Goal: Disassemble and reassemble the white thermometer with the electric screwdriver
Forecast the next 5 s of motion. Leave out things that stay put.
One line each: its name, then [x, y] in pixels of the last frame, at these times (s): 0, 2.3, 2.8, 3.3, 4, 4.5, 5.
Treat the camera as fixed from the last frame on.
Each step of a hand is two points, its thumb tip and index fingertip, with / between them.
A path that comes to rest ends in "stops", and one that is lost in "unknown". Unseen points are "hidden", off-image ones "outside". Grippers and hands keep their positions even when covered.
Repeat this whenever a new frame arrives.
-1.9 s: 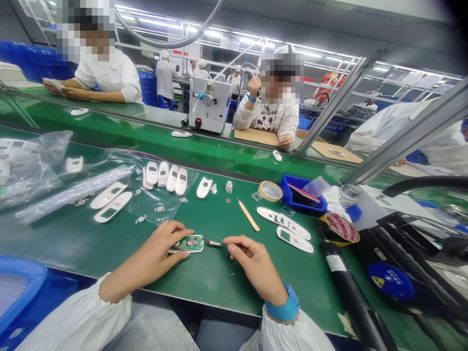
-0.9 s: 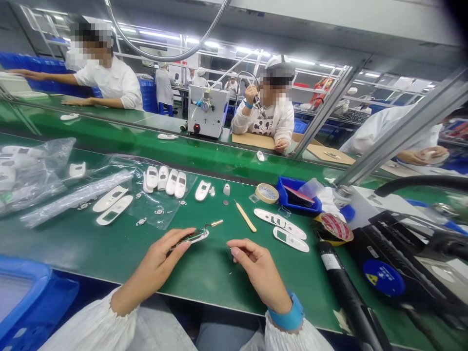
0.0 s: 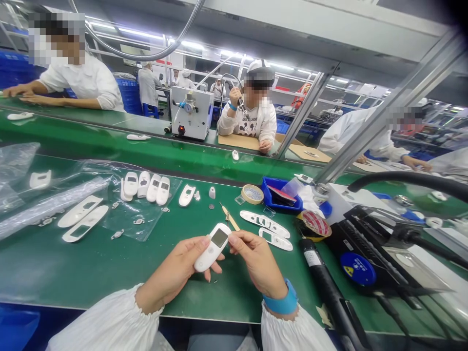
white thermometer with circuit board: [213, 248] outside outside [324, 288] [201, 202] [203, 204] [204, 206]
small clear screen lens: hidden hidden hidden outside [210, 209] [212, 216] [217, 213]
left hand: [212, 236]/[224, 249] outside outside [330, 282]/[329, 279] [199, 194]/[206, 196] [202, 196]/[209, 198] [203, 198]/[208, 198]

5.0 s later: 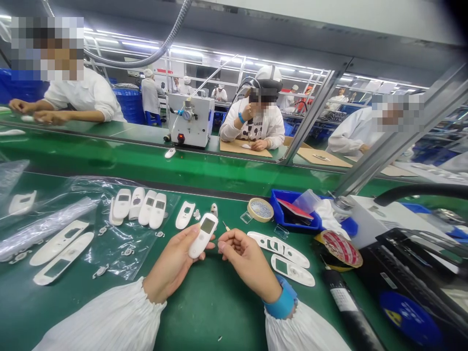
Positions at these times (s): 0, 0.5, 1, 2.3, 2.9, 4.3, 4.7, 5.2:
white thermometer with circuit board: [203, 236] [206, 240] [211, 249] stops
left hand: [202, 227]/[209, 224] [206, 230]/[214, 227] [212, 238]/[222, 236] [213, 239]/[222, 238] [213, 238]/[223, 239] [211, 236]/[220, 236] stops
right hand: [219, 242]/[220, 244] [223, 239]/[222, 241] [221, 241]/[219, 244] [224, 241]/[220, 242] [224, 239]/[220, 238] [221, 239]/[221, 227] [218, 244]/[222, 225] [228, 230]/[223, 230]

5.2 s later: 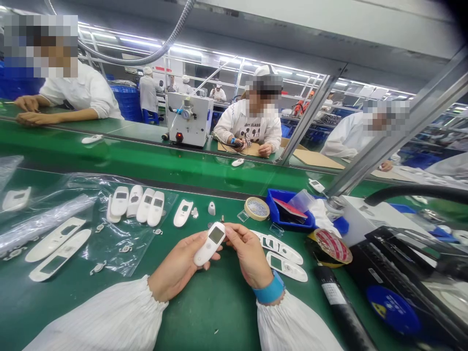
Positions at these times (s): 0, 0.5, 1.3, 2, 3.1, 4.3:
white thermometer with circuit board: [211, 244] [212, 241] [225, 269] [229, 301] [223, 290] [219, 297]
black electric screwdriver: [344, 311] [344, 311] [344, 311] outside [288, 186] [305, 234]
left hand: [209, 233]/[219, 231] [212, 234]/[220, 224] [221, 277]/[233, 259] [228, 313]/[240, 288] [228, 273]/[232, 269] [219, 253]/[221, 255]
right hand: [226, 227]/[220, 227] [230, 226]/[224, 221] [266, 293]/[259, 270] outside/[347, 340] [274, 177]/[285, 175] [288, 223]/[293, 213]

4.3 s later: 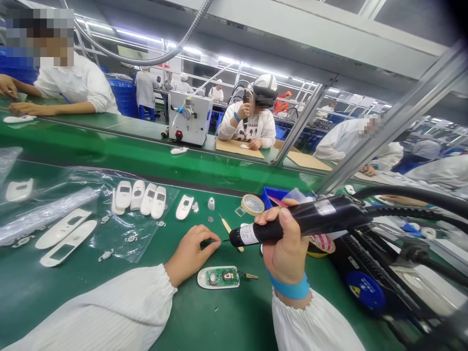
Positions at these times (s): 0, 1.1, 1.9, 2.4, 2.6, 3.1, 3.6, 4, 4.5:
white thermometer with circuit board: [219, 278] [219, 278] [216, 280] [219, 283] [226, 300] [228, 304] stops
black electric screwdriver: [296, 221] [301, 229] [311, 258] [317, 267] [351, 293] outside outside outside outside
left hand: [220, 241]/[221, 244] [225, 262]/[227, 251] [224, 289]/[228, 282] [228, 300]/[231, 270] [230, 309]/[237, 281] [234, 316]/[239, 309] [232, 312]/[238, 309] stops
right hand: [283, 210]/[287, 203] [275, 223]/[282, 209] [277, 253]/[282, 234] [278, 261]/[284, 240] [306, 277]/[309, 252] [326, 334]/[325, 297] [294, 328]/[299, 295] [282, 330]/[289, 297] [253, 345]/[263, 313]

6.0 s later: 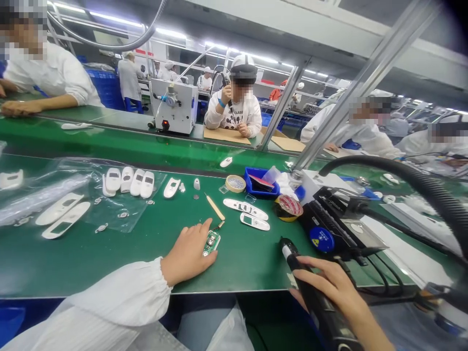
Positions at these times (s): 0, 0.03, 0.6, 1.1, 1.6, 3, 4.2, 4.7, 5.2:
white thermometer with circuit board: [210, 244] [210, 244] [198, 227] [173, 185] [183, 199] [183, 207] stops
black electric screwdriver: [314, 297] [313, 295] [300, 263] [289, 244] stops
small clear screen lens: hidden hidden hidden hidden [186, 196] [198, 191] [187, 198] stops
left hand: [217, 250]/[212, 220] [215, 249]/[212, 220] [207, 235]/[208, 226] [182, 187]/[186, 185] [179, 202]/[192, 188] [185, 191]/[191, 199] stops
right hand: [299, 281]/[294, 272] [300, 282]/[294, 272] [304, 258]/[294, 244] [202, 203]/[201, 196] [195, 190]/[192, 198] [203, 192]/[199, 189] [192, 201]/[191, 195] [192, 198]/[194, 196] [195, 198]/[194, 198]

